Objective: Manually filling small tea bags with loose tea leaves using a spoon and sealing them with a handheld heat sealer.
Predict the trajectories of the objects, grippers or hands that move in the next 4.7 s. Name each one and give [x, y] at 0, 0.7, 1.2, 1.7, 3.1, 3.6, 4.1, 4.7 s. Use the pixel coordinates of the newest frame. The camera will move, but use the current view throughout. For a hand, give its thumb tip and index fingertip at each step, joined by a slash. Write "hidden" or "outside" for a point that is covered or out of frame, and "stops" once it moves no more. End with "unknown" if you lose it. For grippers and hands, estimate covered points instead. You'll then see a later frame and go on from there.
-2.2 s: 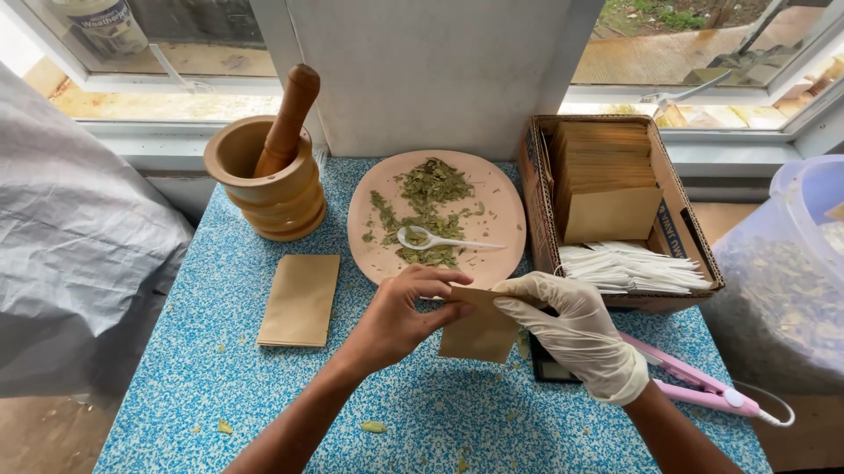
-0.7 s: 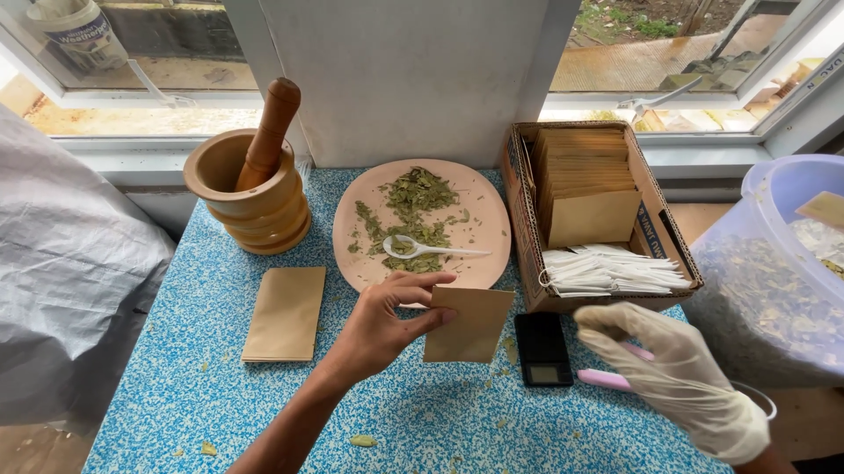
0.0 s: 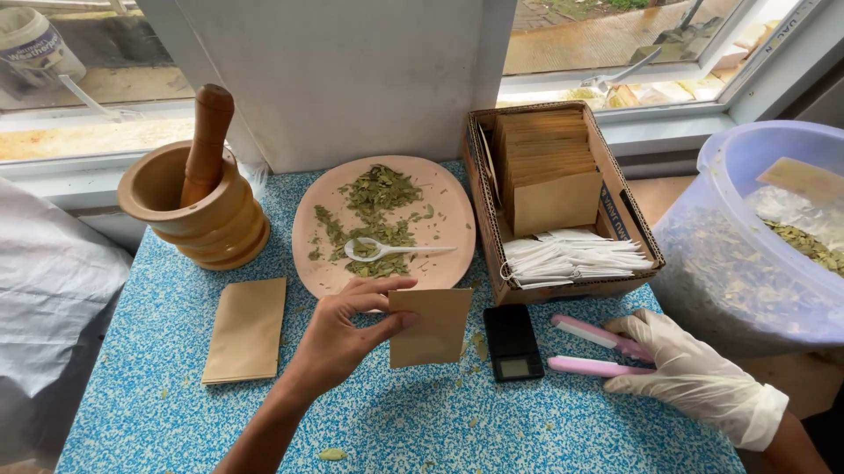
brown paper sachet: [429, 327] [420, 324] [412, 317] [419, 327] [429, 348] [429, 349] [430, 347] [418, 339]
pink handheld heat sealer: [617, 354] [514, 326] [491, 274] [467, 290] [456, 313] [455, 313] [457, 314] [443, 301]
left hand: [409, 319]/[414, 316] [402, 315]/[406, 310] [394, 309]/[400, 301] [405, 320]/[411, 311] [422, 334]/[431, 312] [422, 332]/[430, 313] [422, 332]/[429, 312] [410, 322]/[417, 300]
right hand: [608, 390]/[601, 342] [514, 353]/[490, 308] [495, 303]/[491, 253] [485, 315]/[440, 265] [468, 336]/[461, 293] [466, 335]/[460, 295] [467, 336]/[462, 293] [453, 319]/[450, 289]

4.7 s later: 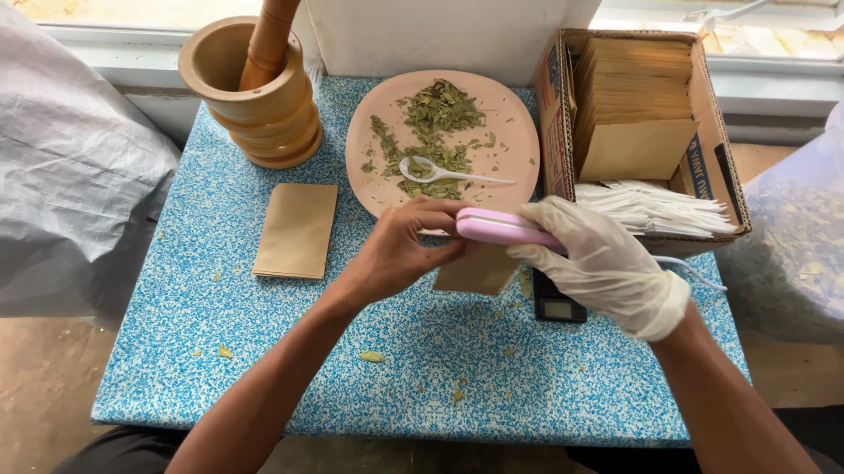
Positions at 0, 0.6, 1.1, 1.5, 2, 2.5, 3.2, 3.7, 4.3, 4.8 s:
brown paper sachet: [477, 266] [451, 242] [459, 244] [458, 242] [459, 235] stops
pink handheld heat sealer: [517, 230] [490, 217] [497, 216] [492, 215] stops
left hand: [472, 248]/[481, 227] [447, 221]/[447, 218] [451, 225]/[456, 219] [449, 221]/[455, 213] [448, 218]/[456, 205] stops
right hand: [513, 253]/[514, 222] [479, 227]/[486, 202] [487, 227]/[495, 203] [480, 228]/[492, 200] [477, 225]/[489, 195] [482, 222]/[495, 195] stops

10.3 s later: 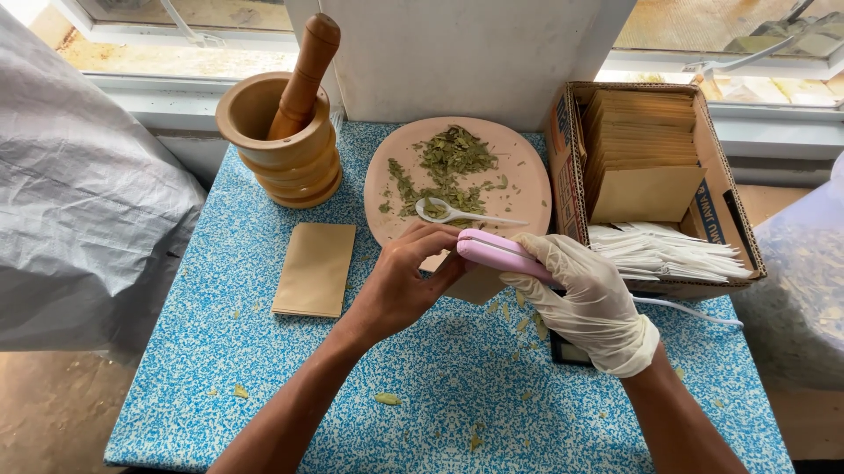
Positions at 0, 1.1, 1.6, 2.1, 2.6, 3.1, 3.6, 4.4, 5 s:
brown paper sachet: [477, 280] [478, 281] [485, 274] [482, 272] [485, 272] [483, 273] [529, 265] [664, 176] [661, 198]
pink handheld heat sealer: [510, 257] [513, 256] [599, 274] [690, 343] [686, 355] [672, 365] [695, 383] stops
left hand: [463, 259]/[474, 247] [466, 260]/[475, 247] [470, 266]/[472, 249] [465, 267]/[469, 249] [466, 265]/[469, 250] [466, 266]/[469, 248] [515, 265]/[522, 241] [601, 173]/[599, 177] [620, 185]/[611, 192]
right hand: [503, 270]/[513, 242] [506, 269]/[515, 240] [575, 302]/[596, 230] [672, 377]/[690, 300] [670, 383]/[687, 341] [653, 392]/[670, 338] [556, 283]/[548, 212] [704, 182]/[681, 127] [678, 180]/[669, 179]

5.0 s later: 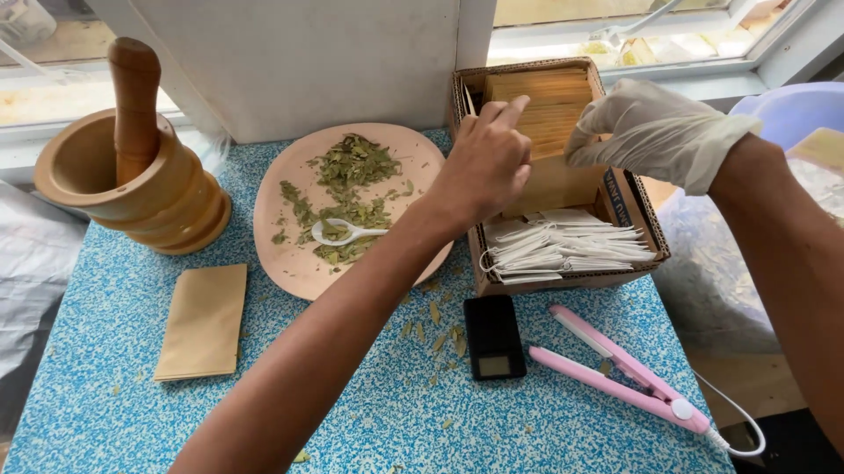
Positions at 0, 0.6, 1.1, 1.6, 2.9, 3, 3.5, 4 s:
brown paper sachet: [561, 182] [557, 186] [556, 186] [571, 177] hidden hidden [534, 198] [534, 198]
white filled tea bag: hidden hidden hidden hidden [508, 202] [486, 216] [402, 296] [398, 308]
left hand: [524, 172]/[514, 181] [526, 180]/[518, 181] [532, 180]/[539, 148] [560, 200]/[545, 202] [454, 186]/[479, 170] [421, 211]/[450, 195] [371, 282]/[371, 281] [376, 302]/[371, 300]
right hand: [574, 160]/[568, 159] [579, 169]/[564, 172] [582, 188]/[575, 202] [592, 214]/[589, 226] [492, 207]/[505, 172] [470, 231]/[477, 198] [369, 305]/[375, 290] [360, 328]/[364, 307]

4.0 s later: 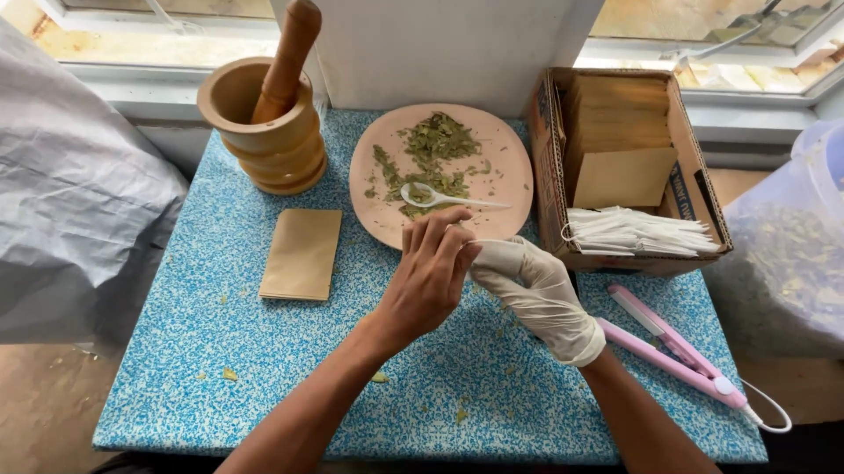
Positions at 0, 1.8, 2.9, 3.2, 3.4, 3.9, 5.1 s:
white filled tea bag: [494, 257] [499, 248] [498, 251] [498, 254] [496, 256] [508, 245] [498, 242]
right hand: [460, 269]/[464, 253] [493, 244]/[498, 243] [493, 243]/[496, 246] [492, 247]/[495, 248] [490, 257]/[494, 245] [491, 243]/[499, 240] [504, 240]/[511, 244]

